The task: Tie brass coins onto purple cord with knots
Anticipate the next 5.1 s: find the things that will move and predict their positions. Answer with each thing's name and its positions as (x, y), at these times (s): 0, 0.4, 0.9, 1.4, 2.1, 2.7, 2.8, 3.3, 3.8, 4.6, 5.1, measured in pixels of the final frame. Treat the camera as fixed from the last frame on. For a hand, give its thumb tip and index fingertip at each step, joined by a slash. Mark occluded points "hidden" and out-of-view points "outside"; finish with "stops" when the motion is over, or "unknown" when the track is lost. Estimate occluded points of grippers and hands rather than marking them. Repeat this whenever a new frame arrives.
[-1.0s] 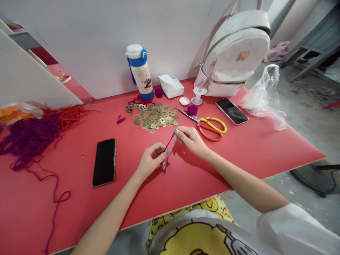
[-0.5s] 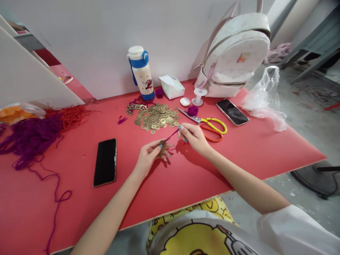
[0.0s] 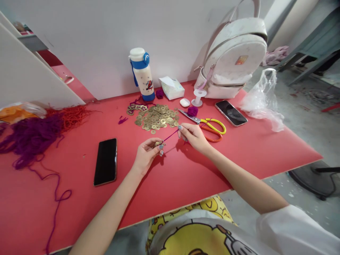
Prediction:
purple cord with tied brass coins: (161, 145) (159, 144) (163, 147) (163, 146) (163, 147) (161, 146) (160, 146) (144, 149) (114, 157) (164, 147) (165, 148)
left hand: (164, 147)/(161, 142) (161, 143)/(158, 141) (165, 147)/(163, 146) (165, 146)/(163, 145) (165, 147)/(163, 146) (162, 145)/(158, 142) (163, 146)/(158, 143) (144, 149)/(141, 147) (112, 156)/(110, 154) (168, 148)/(168, 148) (168, 146)/(166, 146)
right hand: (178, 126)/(181, 138) (183, 143)/(186, 154) (171, 148)/(167, 150) (175, 145)/(170, 145) (176, 145)/(173, 145) (168, 155)/(166, 159) (169, 153)/(167, 158) (209, 138)/(208, 145) (208, 144)/(206, 142) (167, 141)/(166, 143) (164, 125)/(159, 120)

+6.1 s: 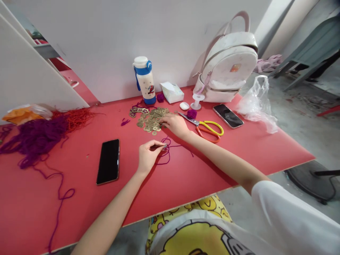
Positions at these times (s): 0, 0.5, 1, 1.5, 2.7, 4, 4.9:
brass coin: hidden (172, 125) (169, 135) (168, 137) (166, 143) hidden hidden
left hand: (165, 145)/(165, 146) (165, 146)/(164, 146) (164, 146)/(164, 147) (164, 147)/(164, 147) (165, 147)/(165, 147) (164, 144)/(163, 143) (163, 143)/(158, 141)
right hand: (164, 123)/(160, 123) (173, 122)/(167, 120) (171, 136)/(165, 136) (172, 138)/(164, 136) (169, 142)/(163, 144) (222, 65)/(223, 78) (186, 102)/(183, 88)

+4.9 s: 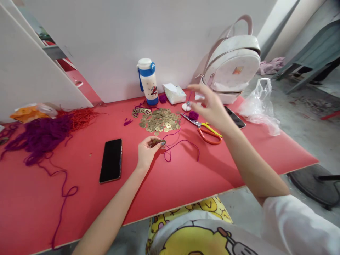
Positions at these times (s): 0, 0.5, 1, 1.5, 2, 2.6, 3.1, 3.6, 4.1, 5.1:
right hand: (189, 103)/(187, 90) (178, 141)/(179, 151) (282, 99)/(266, 108) (216, 116)/(215, 96) (170, 137)/(171, 139) (174, 142)/(172, 145) (173, 142)/(171, 145) (172, 143)/(169, 145) (171, 142)/(168, 143) (173, 141)/(168, 142)

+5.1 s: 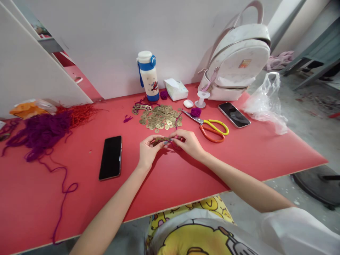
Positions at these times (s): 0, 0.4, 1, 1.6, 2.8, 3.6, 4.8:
right hand: (173, 139)/(168, 139) (171, 139)/(170, 140) (170, 137)/(174, 140) (170, 140)/(172, 143) (173, 140)/(168, 141) (170, 141)/(165, 142) (185, 118)/(182, 123)

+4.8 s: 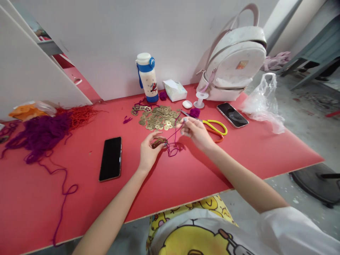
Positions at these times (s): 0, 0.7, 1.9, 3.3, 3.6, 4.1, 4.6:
purple cord with tied brass coins: (163, 142) (163, 142) (171, 144) (170, 151) stops
left hand: (165, 144)/(162, 133) (166, 143)/(164, 135) (173, 147)/(171, 144) (174, 147)/(179, 152) (169, 143)/(174, 151) (166, 146)/(167, 148) (157, 157)/(159, 155)
right hand: (184, 119)/(181, 124) (246, 96)/(246, 93) (185, 119)/(188, 131) (174, 122)/(178, 131) (173, 120)/(177, 130) (183, 126)/(190, 135) (175, 147)/(174, 145)

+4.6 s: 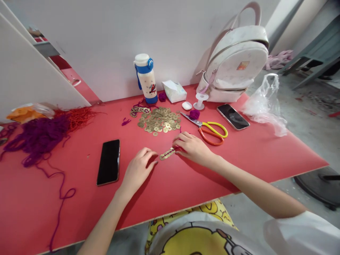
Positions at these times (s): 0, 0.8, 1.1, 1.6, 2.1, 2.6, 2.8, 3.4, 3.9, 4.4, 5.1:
purple cord with tied brass coins: (167, 154) (173, 161) (174, 164) (175, 165) (174, 169) (171, 167) (172, 166) (173, 165) (173, 165) (170, 164) (169, 164)
left hand: (156, 160)/(158, 158) (168, 165)/(171, 163) (172, 166)/(170, 161) (170, 162)/(167, 159) (175, 173)/(170, 162) (162, 172)/(171, 162) (165, 171)/(172, 163) (173, 167)/(177, 168) (174, 170)/(177, 171) (170, 169)/(173, 171) (169, 170)/(172, 172)
right hand: (175, 150)/(174, 148) (176, 153)/(174, 153) (176, 153)/(173, 155) (176, 157)/(174, 158) (180, 165)/(181, 166) (187, 164)/(187, 166) (188, 161)/(185, 164) (181, 167)/(181, 167) (181, 171)/(182, 171) (233, 147)/(243, 162) (333, 133)/(299, 154)

